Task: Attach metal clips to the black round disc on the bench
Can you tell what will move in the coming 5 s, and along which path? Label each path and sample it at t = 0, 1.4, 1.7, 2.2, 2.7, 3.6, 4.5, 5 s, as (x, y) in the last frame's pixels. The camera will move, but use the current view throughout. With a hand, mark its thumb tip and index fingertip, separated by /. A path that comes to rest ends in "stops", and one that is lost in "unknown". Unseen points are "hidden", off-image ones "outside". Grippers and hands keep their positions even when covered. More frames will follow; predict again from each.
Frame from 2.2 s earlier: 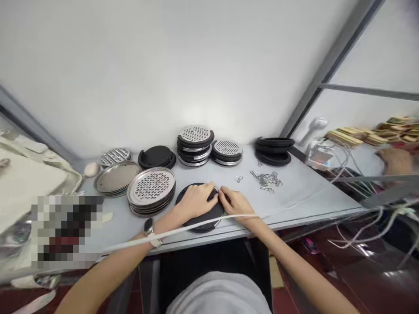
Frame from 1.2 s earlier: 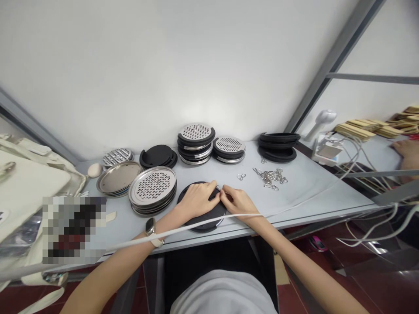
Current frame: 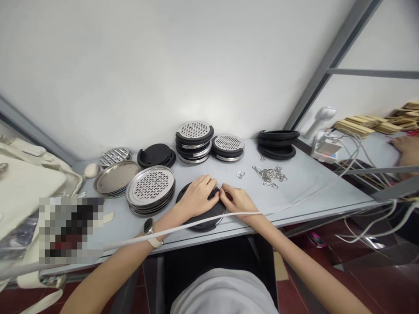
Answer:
small metal clip: (219, 188) (201, 164) (201, 164) (203, 165) (205, 167) hidden (219, 187) (219, 188)
left hand: (217, 192)/(216, 192) (219, 192)/(223, 182) (218, 189)/(221, 185) (219, 195)/(219, 191) (221, 196)/(224, 183) (220, 195)/(224, 182) (217, 193)/(219, 185) (218, 193)/(222, 189)
right hand: (221, 191)/(224, 199) (206, 163)/(207, 173) (205, 164)/(208, 173) (212, 161)/(210, 172) (208, 165)/(207, 173) (210, 165)/(207, 174) (221, 190)/(222, 197) (221, 191)/(220, 195)

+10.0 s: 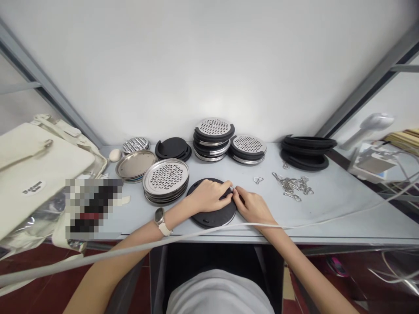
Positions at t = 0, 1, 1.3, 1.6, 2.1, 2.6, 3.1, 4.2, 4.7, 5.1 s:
left hand: (231, 196)/(230, 188) (231, 196)/(228, 190) (231, 196)/(228, 190) (232, 196)/(229, 190) (229, 194)/(231, 190) (228, 195)/(231, 187) (226, 194)/(225, 181) (224, 201)/(236, 183) stops

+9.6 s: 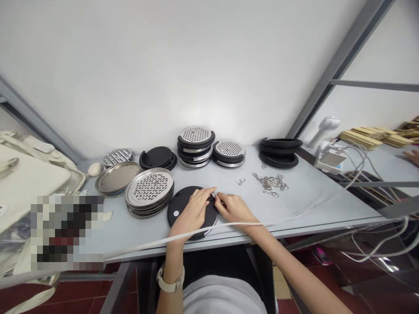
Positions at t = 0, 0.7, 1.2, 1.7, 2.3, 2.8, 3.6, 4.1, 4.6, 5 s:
left hand: (207, 203)/(217, 189) (206, 203)/(218, 190) (205, 201)/(218, 189) (211, 204)/(220, 191) (213, 204)/(223, 191) (213, 203)/(224, 190) (213, 204)/(224, 192) (212, 205)/(223, 191) (210, 205)/(225, 192) (210, 204)/(227, 190)

